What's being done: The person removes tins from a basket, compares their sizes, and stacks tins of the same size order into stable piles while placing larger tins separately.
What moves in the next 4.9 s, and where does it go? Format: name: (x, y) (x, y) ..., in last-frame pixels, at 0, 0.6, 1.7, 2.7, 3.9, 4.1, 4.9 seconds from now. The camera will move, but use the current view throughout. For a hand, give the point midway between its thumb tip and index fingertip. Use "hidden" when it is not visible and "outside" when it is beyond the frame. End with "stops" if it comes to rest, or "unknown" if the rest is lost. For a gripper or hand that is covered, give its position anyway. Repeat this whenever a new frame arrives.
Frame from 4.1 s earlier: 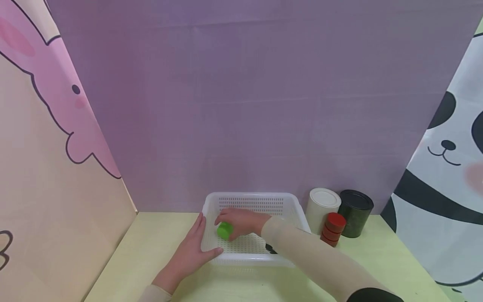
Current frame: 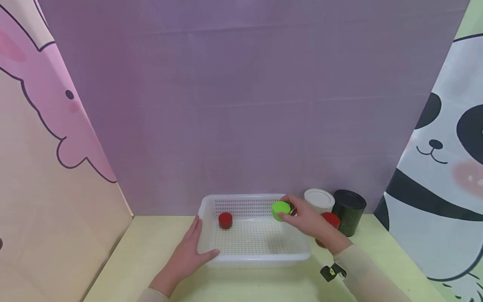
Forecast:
small green tin: (281, 211) (304, 207) (330, 210) stops
right hand: (286, 208) (308, 201) (335, 204) (336, 207) (337, 206) (337, 205) (314, 200)

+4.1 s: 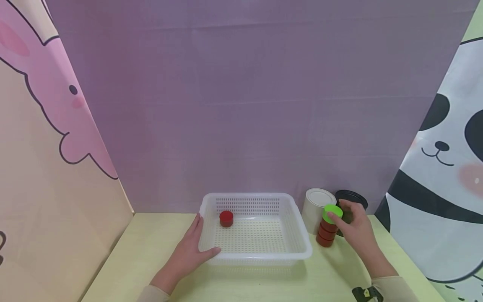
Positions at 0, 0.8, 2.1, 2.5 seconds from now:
right hand: (339, 205) (316, 200) (250, 200) (243, 197)

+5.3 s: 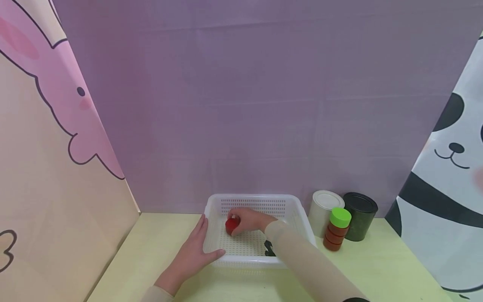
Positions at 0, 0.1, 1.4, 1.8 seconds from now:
small red tin: (232, 225) (232, 225) (235, 211) (241, 206)
right hand: (239, 225) (239, 226) (241, 211) (247, 206)

